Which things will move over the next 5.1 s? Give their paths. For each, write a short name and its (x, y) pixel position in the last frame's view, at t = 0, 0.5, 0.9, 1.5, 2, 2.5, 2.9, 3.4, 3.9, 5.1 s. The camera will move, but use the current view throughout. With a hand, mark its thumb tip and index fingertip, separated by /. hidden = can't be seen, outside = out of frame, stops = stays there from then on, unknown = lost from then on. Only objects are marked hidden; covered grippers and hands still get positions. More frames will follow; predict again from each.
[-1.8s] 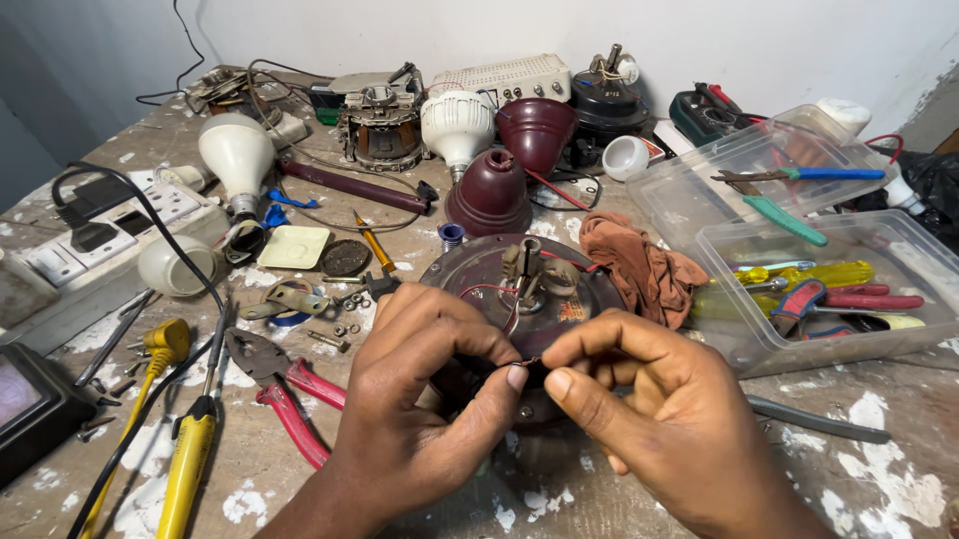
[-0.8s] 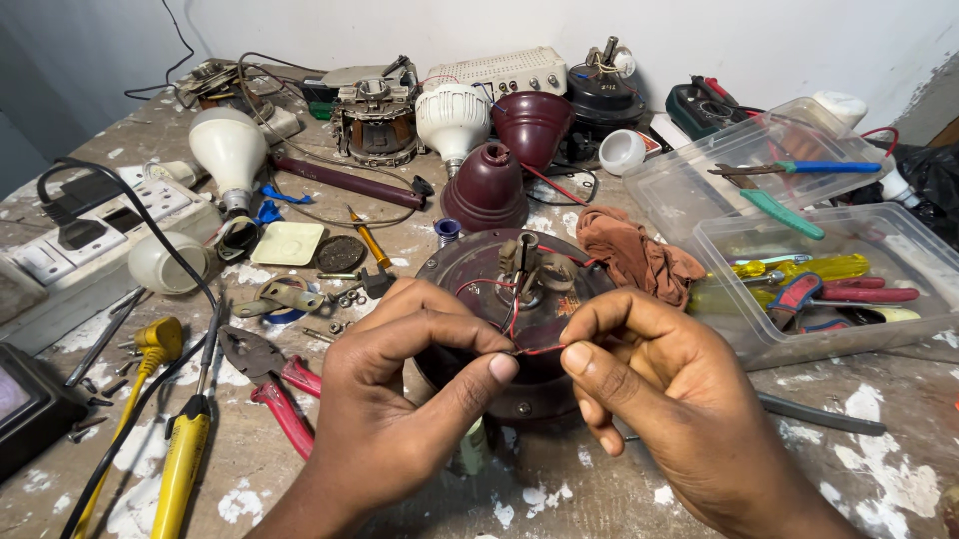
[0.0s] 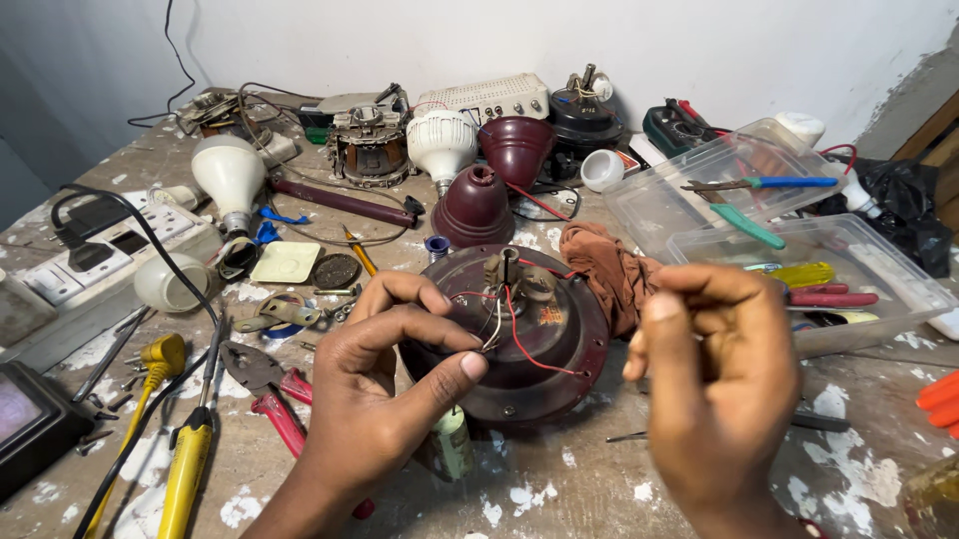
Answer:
pale green cylindrical capacitor: (453, 443) (444, 440) (445, 436) (440, 410) (435, 398) (520, 348) (544, 339) (506, 341) (261, 192) (316, 197)
strip of blue insulating tape: hidden (474, 355) (453, 356) stops
left hand: (479, 371)/(470, 351) (459, 382)/(454, 363) (436, 361)/(435, 344) (396, 314)/(398, 303) (391, 320)/(402, 307) (395, 310)/(409, 251) (439, 335)/(449, 311) (518, 421)/(477, 336) (282, 203)/(258, 193) (327, 217)/(292, 188)
right hand: (658, 305)/(667, 284) (483, 410)/(497, 348) (495, 394)/(489, 374) (443, 441)/(461, 349) (428, 446)/(469, 349) (518, 363)/(541, 310) (562, 337)/(561, 290) (529, 352)/(534, 296) (549, 344)/(556, 288) (517, 362)/(526, 304)

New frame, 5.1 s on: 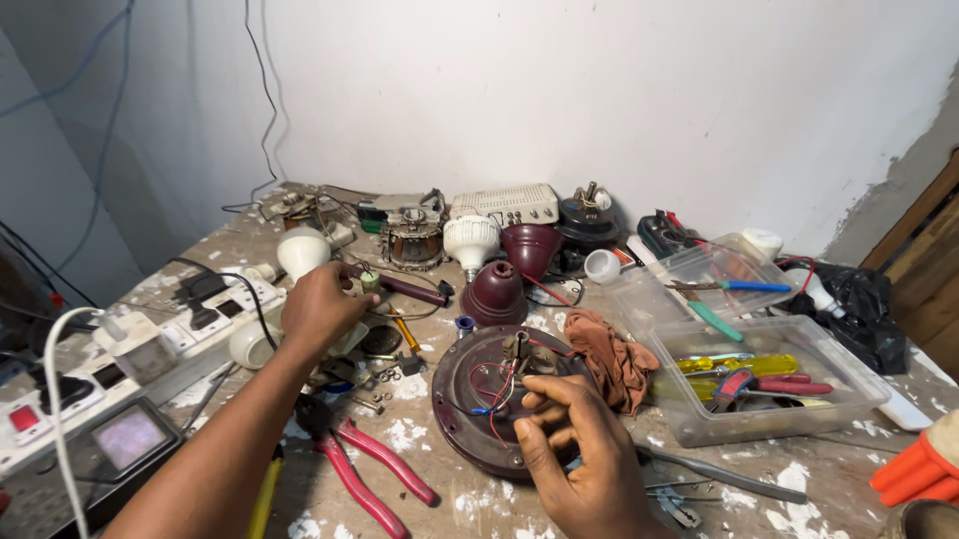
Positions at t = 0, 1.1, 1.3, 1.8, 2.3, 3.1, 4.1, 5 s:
strip of blue insulating tape: (479, 412) (479, 412) (479, 412) (479, 412) (475, 418) (501, 393) (517, 396) (514, 390)
red and white motor lead wires: (503, 389) (503, 389) (500, 391) (516, 388) (511, 386) (515, 378) stops
left hand: (378, 300)/(353, 275) (472, 345)/(461, 364) (478, 397)/(474, 385) (474, 363)/(468, 359) (466, 399)/(475, 371) (486, 398)/(482, 396) (510, 400)/(508, 396) (505, 403)/(503, 402)
right hand: (524, 424)/(533, 380) (489, 458)/(493, 420) (508, 429)/(512, 412) (566, 409)/(558, 386) (486, 429)/(489, 405) (508, 403)/(520, 389) (525, 399)/(531, 396) (524, 391)/(532, 382)

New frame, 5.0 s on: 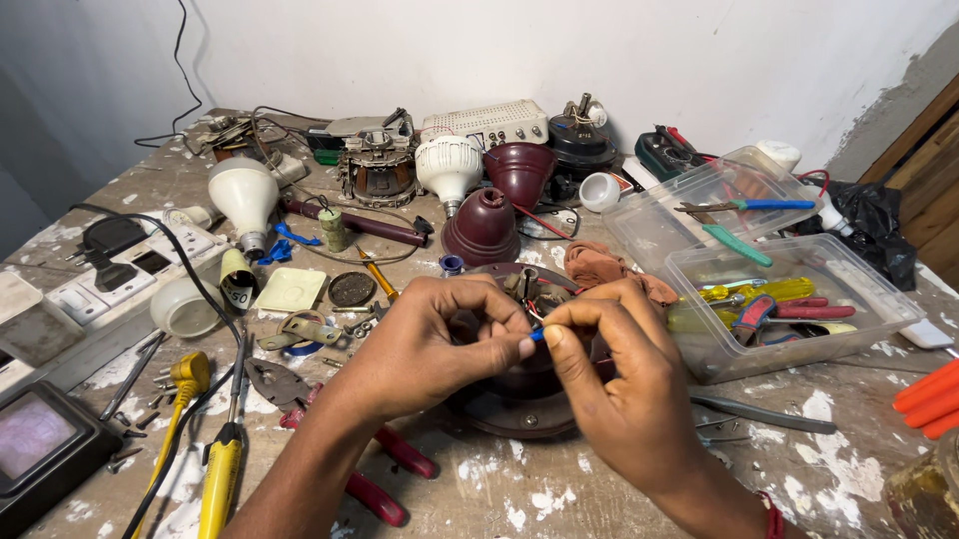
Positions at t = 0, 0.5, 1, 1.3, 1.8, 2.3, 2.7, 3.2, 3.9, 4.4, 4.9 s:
strip of blue insulating tape: (536, 334) (531, 336) (521, 341) (510, 338) (518, 340) (520, 327) (549, 309) (534, 319) (533, 318) (543, 314) (551, 318)
red and white motor lead wires: (530, 311) (530, 315) (532, 315) (531, 311) (531, 312) (534, 309) (546, 326) (546, 346) (536, 340) hidden hidden
left hand: (525, 350)/(521, 348) (524, 343)/(515, 318) (505, 338)/(490, 327) (504, 353)/(486, 334) (508, 333)/(488, 347) (509, 305)/(501, 332) (531, 319)/(542, 292) (520, 320)/(519, 323) (520, 329)/(516, 336) (534, 324)/(518, 337) (540, 334)/(545, 328)
right hand: (550, 334)/(558, 323) (540, 347)/(545, 328) (533, 357)/(534, 332) (532, 350)/(536, 326) (529, 351)/(540, 332) (534, 337)/(547, 322) (560, 322)/(558, 313) (552, 325)/(550, 306) (547, 318)/(553, 317) (549, 327)/(552, 315) (550, 337)/(568, 307)

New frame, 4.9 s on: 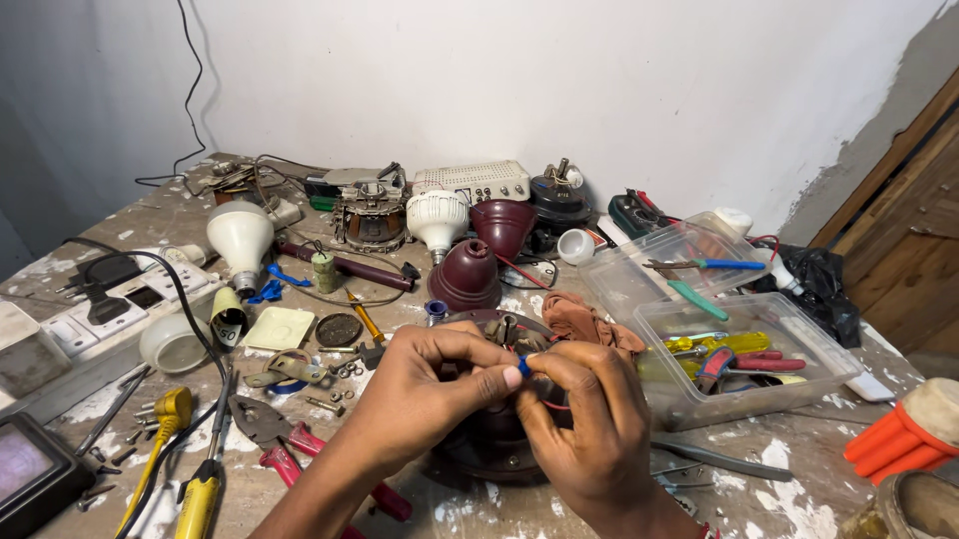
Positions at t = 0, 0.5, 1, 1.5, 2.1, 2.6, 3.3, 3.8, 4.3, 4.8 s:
strip of blue insulating tape: (524, 365) (527, 350) (530, 353) (521, 367) (490, 347) (502, 378) (507, 373) (515, 371) (520, 380) (520, 369)
red and white motor lead wires: hidden hidden (532, 378) (529, 394) (505, 378) (509, 406) (506, 411) (507, 408) (513, 424) (518, 415)
left hand: (514, 380)/(519, 374) (503, 364)/(520, 359) (518, 371)/(517, 346) (521, 388)/(509, 380) (495, 368)/(479, 373) (503, 396)/(493, 388) (503, 390)/(494, 387) (503, 388)/(501, 390) (508, 405)/(499, 401) (516, 396)/(507, 380)
right hand: (523, 383)/(539, 355) (531, 370)/(541, 348) (545, 358)/(549, 357) (542, 369)/(539, 374) (547, 365)/(538, 341) (541, 372)/(539, 361) (523, 378)/(520, 387) (538, 372)/(532, 382) (541, 369)/(537, 362) (522, 402)/(528, 384)

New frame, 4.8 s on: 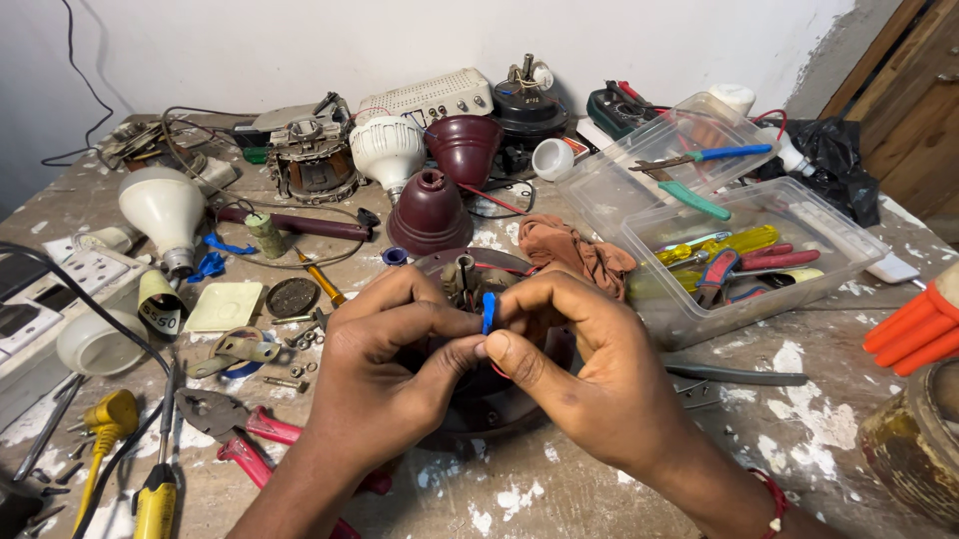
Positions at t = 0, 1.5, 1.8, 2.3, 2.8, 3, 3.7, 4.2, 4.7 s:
strip of blue insulating tape: (489, 311) (484, 311) (493, 312) (482, 289) (488, 296) (482, 303) (452, 312) (470, 295) (481, 295)
red and white motor lead wires: (493, 364) (493, 351) (494, 346) (490, 332) (489, 343) (481, 341) (464, 348) (482, 337) (487, 337)
left hand: (488, 343)/(475, 327) (466, 316)/(458, 330) (473, 319)/(465, 333) (455, 304)/(457, 295) (463, 318)/(472, 277) (460, 314)/(455, 294) (429, 289)/(428, 301) (443, 290)/(447, 244) (454, 313)/(441, 303)
right hand: (495, 349)/(501, 327) (499, 321)/(492, 311) (507, 314)/(500, 305) (504, 301)/(502, 299) (500, 307)/(498, 294) (493, 313)/(495, 301) (476, 333)/(479, 313) (496, 305)/(501, 293) (500, 303)/(502, 285)

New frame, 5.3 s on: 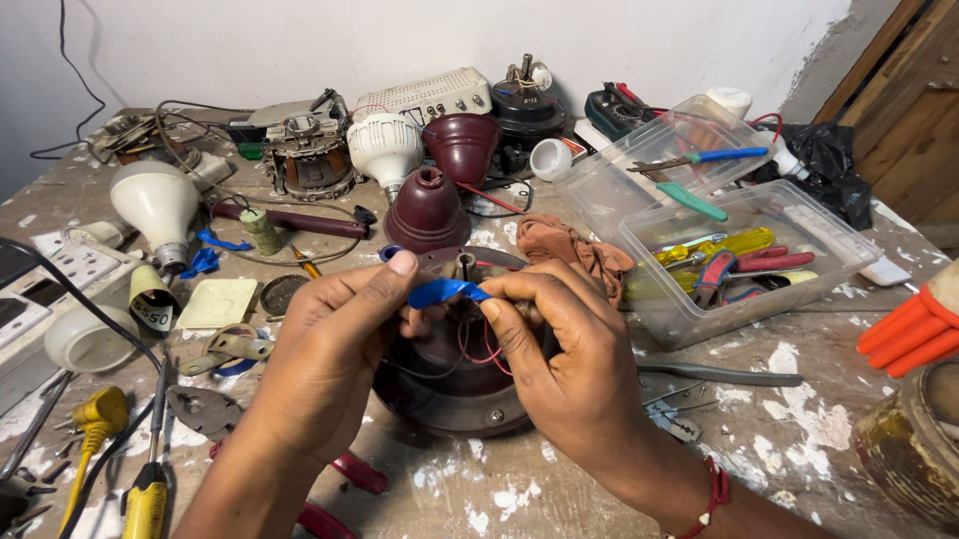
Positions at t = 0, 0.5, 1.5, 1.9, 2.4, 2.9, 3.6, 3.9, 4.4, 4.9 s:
strip of blue insulating tape: (445, 292) (461, 294) (437, 288) (438, 278) (432, 279) (375, 239) (452, 303) (450, 309) stops
red and white motor lead wires: (478, 338) (484, 340) (480, 342) (475, 337) (457, 332) (471, 320) (471, 295) stops
left hand: (397, 264)/(432, 305) (428, 275)/(399, 224) (452, 295)/(449, 298) (457, 278)/(447, 317) (438, 273)/(451, 307) (379, 239)/(393, 279) (458, 315)/(462, 332) (443, 314)/(435, 331) (441, 306)/(424, 328) (436, 306)/(424, 321)
right hand: (483, 304)/(489, 289) (487, 303)/(485, 288) (482, 310)/(489, 278) (477, 315)/(487, 299) (472, 326)/(482, 310) (493, 305)/(496, 284) (474, 331)/(492, 316) (475, 341)/(496, 325) (481, 350)/(495, 334) (479, 349)/(493, 332)

